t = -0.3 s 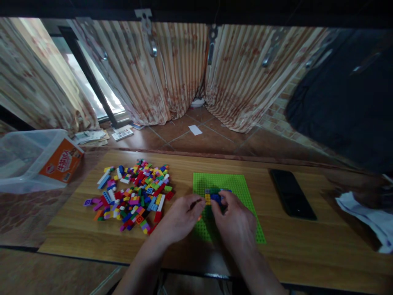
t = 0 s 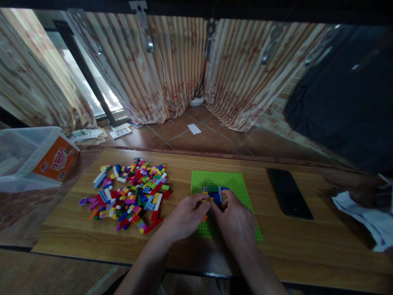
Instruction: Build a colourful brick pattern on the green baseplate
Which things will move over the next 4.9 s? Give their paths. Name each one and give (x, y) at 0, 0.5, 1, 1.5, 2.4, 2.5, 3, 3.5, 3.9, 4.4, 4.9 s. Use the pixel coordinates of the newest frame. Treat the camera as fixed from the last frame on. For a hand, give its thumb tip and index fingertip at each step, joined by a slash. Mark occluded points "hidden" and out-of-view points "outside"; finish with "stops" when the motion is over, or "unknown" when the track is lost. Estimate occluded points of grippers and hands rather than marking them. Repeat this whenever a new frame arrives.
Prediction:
small yellow brick: (205, 201) (209, 202) (209, 202) (209, 202) (212, 207) hidden hidden hidden hidden hidden hidden
left hand: (211, 203)/(215, 208) (214, 207)/(218, 206) (215, 206)/(218, 201) (216, 207)/(217, 198) (219, 212)/(218, 203) (219, 215)/(214, 200) (219, 219)/(213, 200) (220, 223)/(214, 202) stops
right hand: (213, 201)/(219, 196) (219, 205)/(223, 193) (221, 202)/(222, 195) (223, 191)/(222, 195) (221, 191)/(221, 196) (221, 191)/(221, 197) (221, 193)/(221, 198) (220, 199)/(221, 198) stops

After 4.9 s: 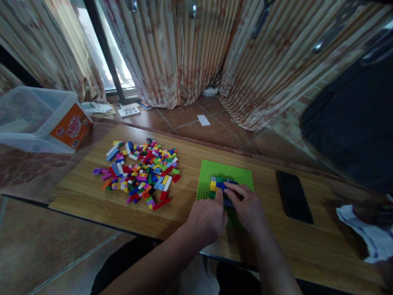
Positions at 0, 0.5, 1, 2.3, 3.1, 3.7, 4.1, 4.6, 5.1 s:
small orange brick: hidden hidden (213, 181) (309, 193) (321, 197) (308, 198) (298, 195) (279, 197) (243, 193)
left hand: (224, 212)/(220, 191) (218, 192)/(218, 189) (216, 169)/(216, 180) (227, 186)/(227, 173) (222, 188)/(222, 173) (232, 186)/(228, 170) (237, 210)/(231, 182) (237, 209)/(230, 182) (235, 222)/(231, 190)
right hand: (226, 190)/(223, 185) (226, 190)/(223, 184) (247, 184)/(238, 178) (303, 190)/(289, 182) (307, 192)/(295, 183) (298, 193)/(287, 185) (289, 192)/(277, 184) (278, 193)/(267, 188) (243, 193)/(237, 187)

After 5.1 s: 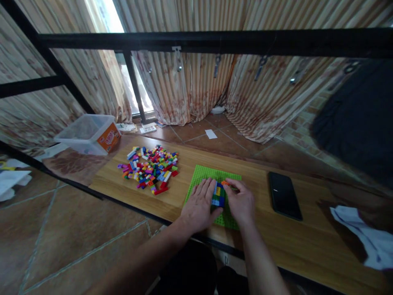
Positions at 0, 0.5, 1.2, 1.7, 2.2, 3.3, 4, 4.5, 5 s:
right hand: (226, 185)/(224, 181) (222, 187)/(222, 182) (221, 185)/(218, 183) (220, 185)/(218, 182) (230, 183)/(224, 177) (216, 176)/(214, 172) (169, 175)/(167, 175) (170, 169)/(172, 167) (174, 175)/(173, 171)

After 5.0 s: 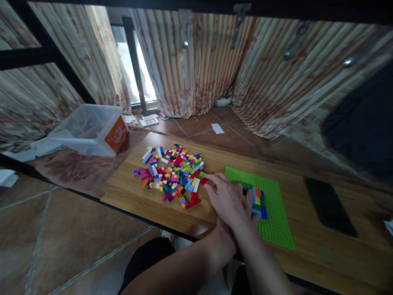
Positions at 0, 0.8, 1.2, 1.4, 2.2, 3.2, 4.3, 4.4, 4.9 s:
small red brick: (203, 181) (211, 179) (262, 171) (273, 186) (263, 191) stops
left hand: (252, 217)/(251, 196) (249, 211)/(250, 188) (256, 212)/(250, 191) (256, 212)/(251, 189) (256, 212)/(251, 188) (258, 212)/(250, 186) (178, 150)/(178, 145) (179, 153)/(182, 149) (201, 177)/(206, 177)
right hand: (207, 184)/(204, 178) (209, 182)/(204, 176) (268, 171)/(257, 166) (278, 180)/(268, 179) (262, 185)/(258, 185) (274, 185)/(262, 183) (243, 187)/(247, 174) (238, 190)/(243, 176) (237, 189)/(241, 177)

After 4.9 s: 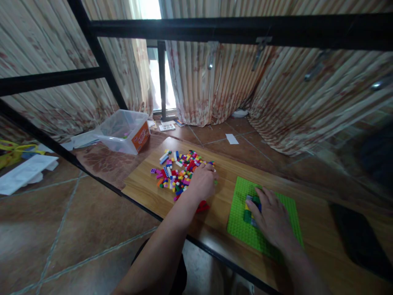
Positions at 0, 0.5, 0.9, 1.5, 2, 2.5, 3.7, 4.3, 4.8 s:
small green brick: hidden hidden (248, 191) (251, 198) (251, 199) (250, 199) (256, 201) (258, 201) (256, 204)
left hand: (212, 183)/(217, 184) (239, 190)/(244, 191) (245, 193)/(252, 190) (253, 203)/(255, 203) (249, 198)/(255, 201) (249, 204)/(254, 197) (249, 205)/(256, 188) (257, 200)/(250, 185) (257, 202)/(249, 188)
right hand: (248, 201)/(254, 190) (287, 192)/(272, 188) (288, 192)/(274, 190) (291, 193)/(279, 191) (286, 195)/(276, 191) (287, 195)/(278, 192) (279, 196)/(271, 193) (276, 198)/(266, 194) (274, 204)/(262, 197)

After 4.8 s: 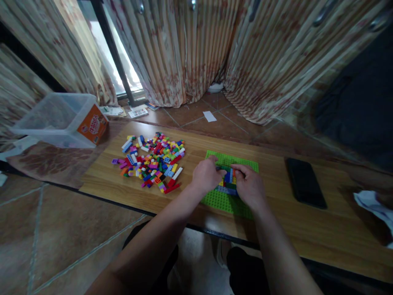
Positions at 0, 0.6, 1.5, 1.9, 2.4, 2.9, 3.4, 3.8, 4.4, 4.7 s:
long red brick: (173, 188) (173, 189) (174, 190) (183, 180) (183, 174) (182, 176) (190, 177) stops
left hand: (224, 172)/(218, 161) (196, 146)/(200, 146) (131, 132)/(135, 129) (115, 134)/(119, 129) (89, 139)/(94, 136) (104, 142)/(106, 137) (102, 140)/(104, 136) (130, 147)/(134, 146) (149, 157)/(152, 152) (147, 151)/(151, 146)
right hand: (238, 171)/(229, 167) (238, 164)/(233, 161) (166, 191)/(164, 186) (175, 180)/(172, 178) (175, 175)/(173, 173) (169, 178)/(167, 174) (148, 194)/(141, 186) (164, 178)/(161, 176) (175, 171)/(173, 167) (179, 169)/(177, 166)

